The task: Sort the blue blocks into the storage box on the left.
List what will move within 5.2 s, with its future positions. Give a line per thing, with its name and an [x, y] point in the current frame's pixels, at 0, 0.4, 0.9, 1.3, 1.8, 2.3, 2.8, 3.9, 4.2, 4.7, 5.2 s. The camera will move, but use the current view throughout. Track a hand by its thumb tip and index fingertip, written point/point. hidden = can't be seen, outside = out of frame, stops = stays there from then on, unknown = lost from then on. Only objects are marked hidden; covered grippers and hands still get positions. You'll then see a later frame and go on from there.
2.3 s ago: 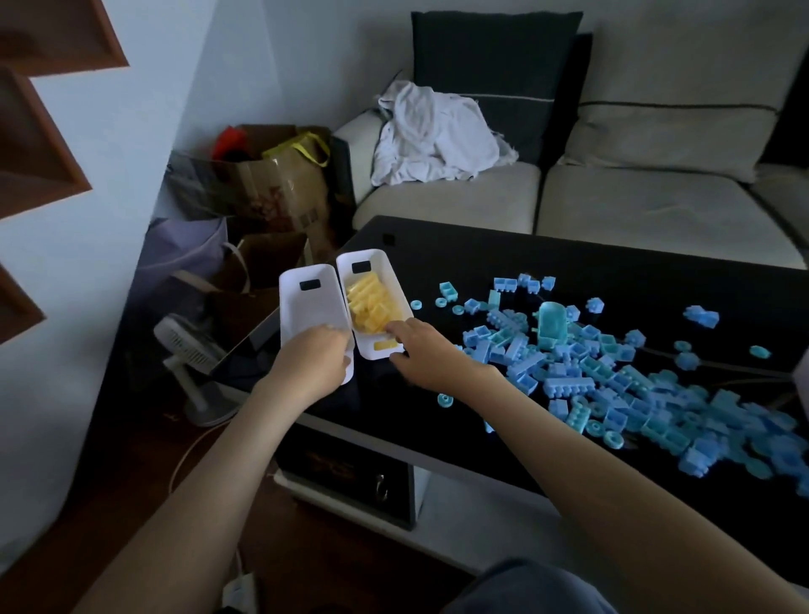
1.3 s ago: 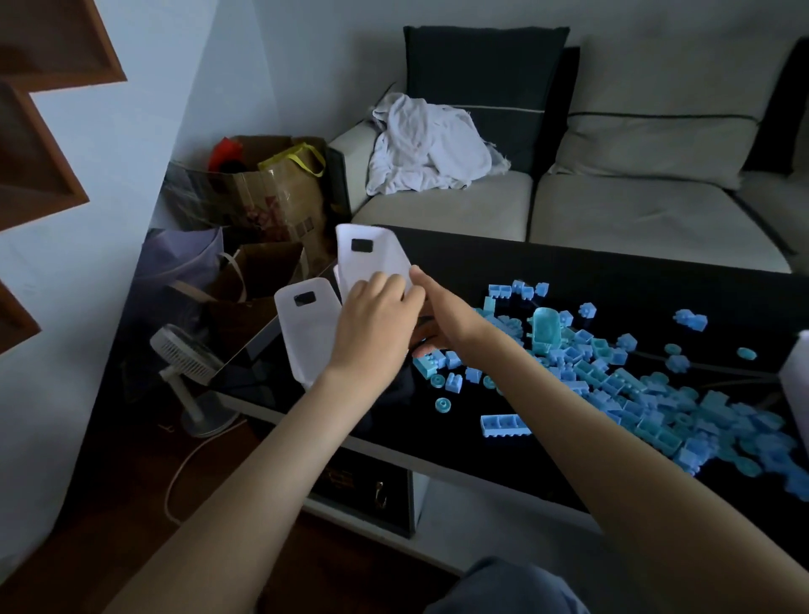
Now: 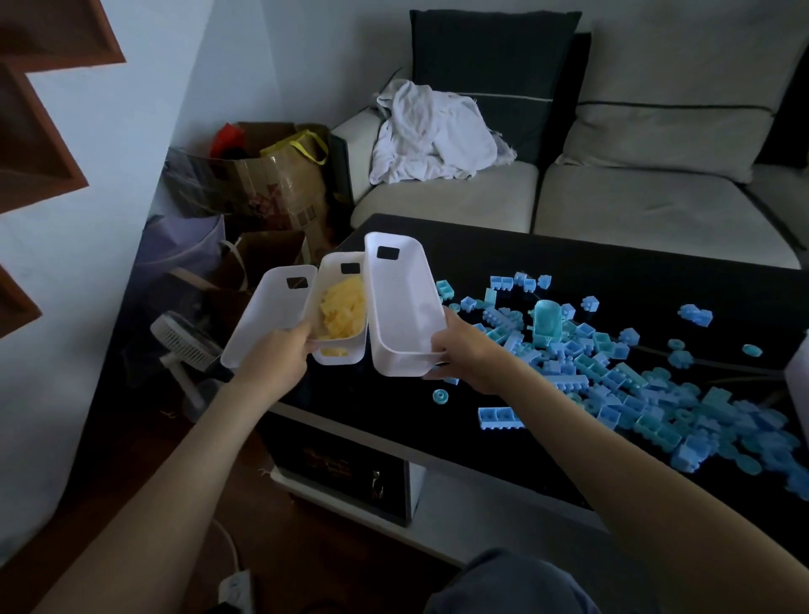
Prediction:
white storage box for blue blocks: [268, 317] [274, 318] [265, 318] [254, 325] [262, 338] stops
white storage box for teal blocks: [403, 305] [399, 316] [419, 299] [380, 335] [416, 328] stops
white box of yellow blocks: [340, 308] [342, 309] [335, 312] [322, 317] [348, 318] stops
large teal block: [546, 322] [546, 322] [546, 322] [546, 322] [546, 322] [558, 321] [549, 303] [463, 337] [430, 349] stops
left hand: [308, 335]/[305, 343] [323, 340]/[320, 346] [304, 340]/[301, 348] [304, 344]/[300, 351] [398, 338]/[379, 315] [447, 350]/[439, 348] [468, 326]/[474, 323] [419, 311]/[396, 297] [477, 360]/[469, 347] [449, 397]/[457, 382] [444, 388]/[445, 378]
right hand: [433, 346]/[418, 313] [426, 355]/[418, 326] [452, 336]/[439, 309] [417, 358]/[399, 332] [456, 332]/[452, 335] [552, 349]/[553, 337] [562, 304]/[552, 308] [497, 349]/[486, 343] [557, 353]/[542, 353] [566, 430]/[566, 398] [598, 402]/[586, 380]

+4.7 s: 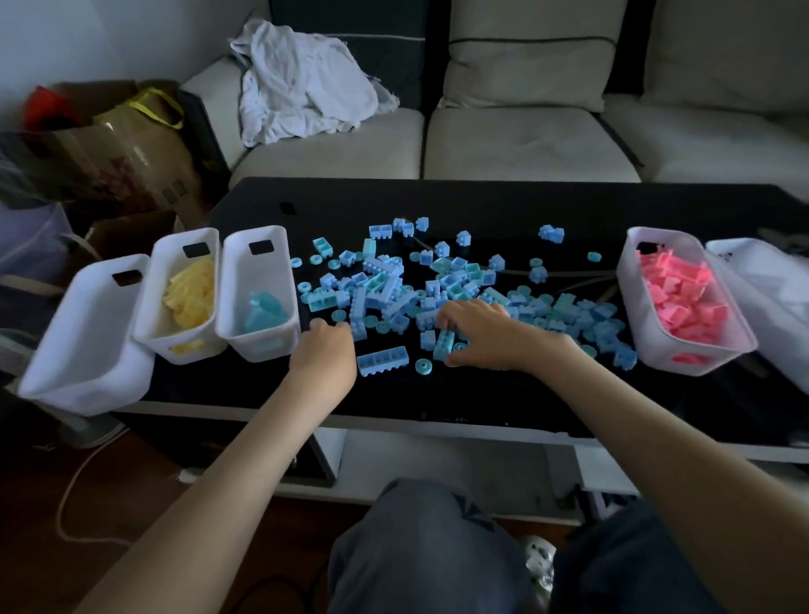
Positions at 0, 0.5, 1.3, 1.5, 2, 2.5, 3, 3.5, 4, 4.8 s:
white storage box for blue blocks: [91, 335] [91, 335] [91, 335] [91, 335] [91, 335] [91, 335] [78, 333] [153, 326] [144, 324] [144, 324]
small blue block: hidden hidden hidden hidden hidden [438, 297] [412, 289] [396, 264] [154, 314] [190, 361]
left hand: [326, 353]/[337, 337] [322, 346]/[325, 335] [383, 318]/[375, 305] [394, 321]/[394, 311] [395, 326]/[392, 302] [337, 297]/[352, 283] [163, 308]/[143, 321] [215, 307]/[221, 322] [147, 313]/[142, 292] [415, 304]/[407, 300]
right hand: [441, 359]/[439, 330] [466, 327]/[456, 310] [452, 317]/[436, 298] [450, 315]/[440, 297] [443, 312]/[441, 298] [438, 306]/[433, 288] [414, 297]/[419, 300] [391, 264]/[393, 263] [155, 317]/[155, 300] [423, 313]/[420, 312]

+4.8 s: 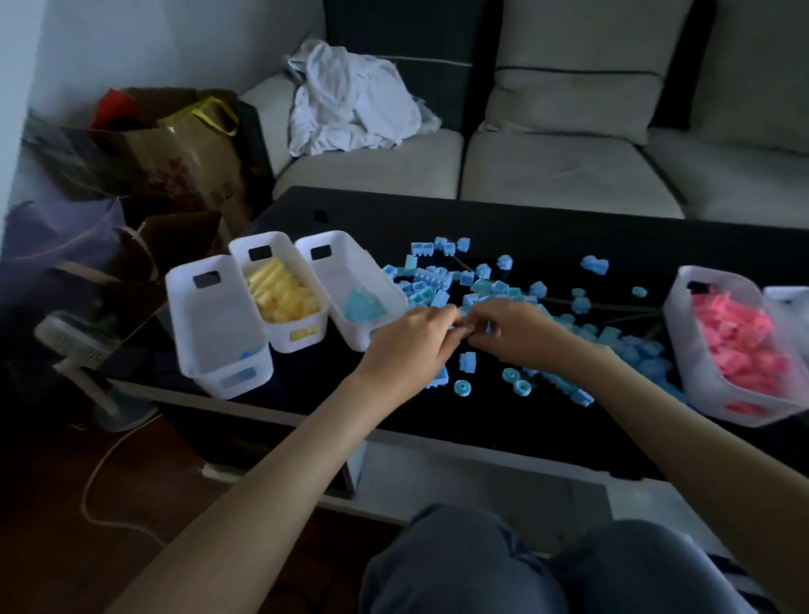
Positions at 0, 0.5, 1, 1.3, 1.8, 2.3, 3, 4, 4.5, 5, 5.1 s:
long blue block: [437, 377] [432, 363] [389, 295] [231, 289] [227, 361] hidden hidden hidden hidden hidden hidden
bunch of blue blocks: hidden [475, 355] [448, 334] [358, 266] hidden hidden hidden hidden hidden hidden hidden
bunch of blue blocks: hidden hidden hidden hidden hidden hidden hidden hidden [426, 312] [422, 290] [369, 253]
bunch of blue blocks: hidden hidden hidden hidden hidden hidden hidden [442, 295] [447, 294] [444, 282] [450, 272]
left hand: [464, 324]/[455, 320] [445, 361]/[425, 348] [401, 297]/[385, 287] [247, 281]/[233, 276] [212, 319]/[207, 306] [308, 270]/[309, 260] [401, 306]/[415, 303] [423, 327]/[418, 290] [447, 328]/[404, 307] [421, 310]/[407, 299] [383, 272]/[361, 263]
right hand: [468, 334]/[465, 332] [467, 353]/[459, 346] [450, 338]/[442, 326] [352, 275]/[351, 255] [223, 319]/[226, 286] [317, 316]/[330, 332] [444, 320]/[441, 315] [433, 305]/[451, 296] [435, 306]/[455, 302] [458, 293]/[460, 295] [457, 282]/[461, 284]

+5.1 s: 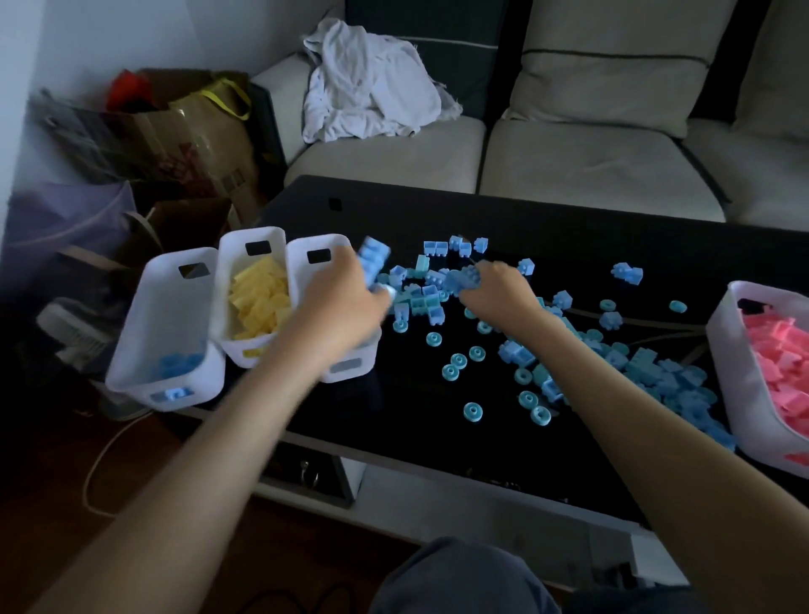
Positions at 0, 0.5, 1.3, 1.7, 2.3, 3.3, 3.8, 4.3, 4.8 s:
bunch of blue blocks: [372, 258] [155, 299] hidden hidden hidden hidden hidden hidden hidden
bunch of blue blocks: [464, 279] [181, 239] hidden hidden hidden hidden hidden hidden hidden
bunch of blue blocks: hidden hidden hidden hidden [459, 288] [458, 282] [478, 277] [383, 219] [167, 323]
left hand: [387, 280]/[363, 269] [175, 310]/[158, 314] [162, 288]/[175, 295] [380, 284]/[398, 275] [404, 307]/[404, 304] [434, 286]/[426, 258] [428, 295]/[426, 297] [327, 235]/[325, 209] [148, 339]/[154, 293]
right hand: [471, 291]/[475, 293] [182, 262]/[182, 273] [226, 272]/[226, 259] [428, 273]/[416, 279] [443, 293]/[453, 284] [472, 293]/[475, 287] [495, 283]/[496, 285] [380, 227]/[395, 229] [164, 310]/[192, 319]

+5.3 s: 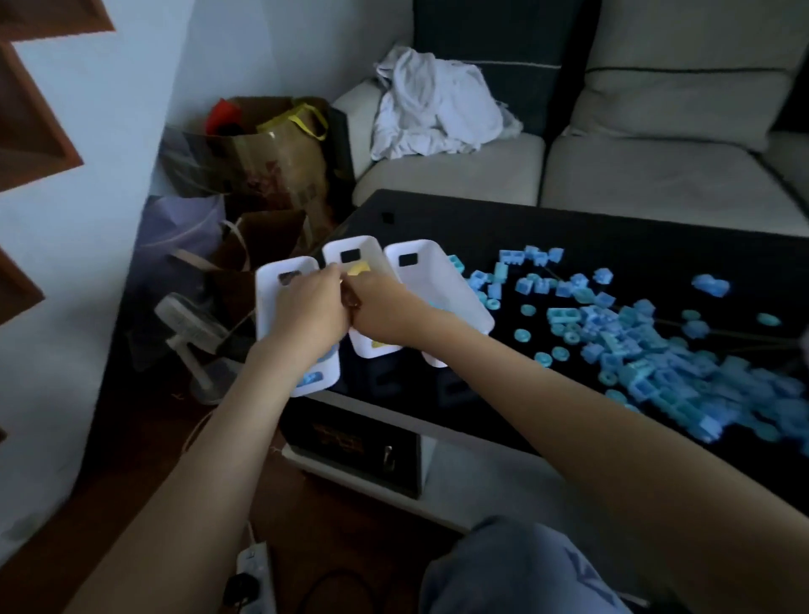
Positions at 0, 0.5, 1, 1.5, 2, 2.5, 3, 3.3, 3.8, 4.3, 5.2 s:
bunch of blue blocks: hidden hidden hidden hidden hidden [627, 372] [627, 339] [498, 261] [280, 313] hidden hidden
bunch of blue blocks: hidden hidden hidden hidden [660, 374] [676, 359] [694, 343] [566, 257] hidden hidden hidden
left hand: [336, 287]/[338, 270] [572, 333]/[580, 330] [604, 347]/[613, 348] [603, 356]/[610, 345] [631, 360]/[640, 368] [638, 383]/[626, 374] [658, 336]/[640, 326] [507, 248]/[507, 242] [280, 314]/[266, 298] [355, 298]/[345, 269] [723, 408]/[694, 378]
right hand: [355, 299]/[347, 304] [637, 353]/[629, 351] [688, 425]/[699, 396] [698, 357]/[687, 370] [659, 377]/[650, 376] [673, 379]/[667, 384] [679, 341]/[677, 336] [564, 275]/[561, 270] [295, 322]/[282, 302] [368, 314]/[343, 279] [781, 405]/[789, 384]

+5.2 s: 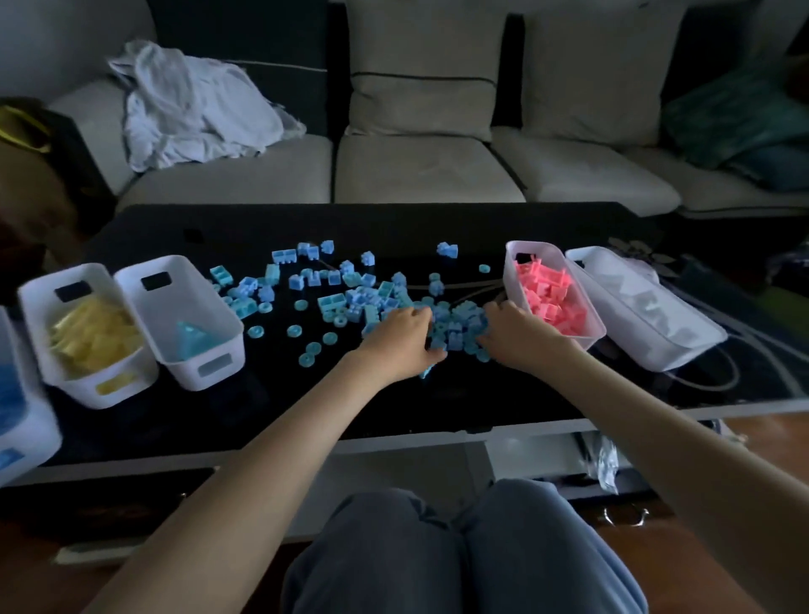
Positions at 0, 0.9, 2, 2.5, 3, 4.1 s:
left hand: [445, 347]/[428, 329] [431, 351]/[426, 335] [451, 359]/[438, 339] [460, 359]/[447, 341] [397, 298]/[381, 299] outside
right hand: [481, 332]/[487, 315] [489, 312]/[478, 310] [469, 343]/[471, 336] [464, 339]/[473, 336] [409, 279]/[400, 286] outside

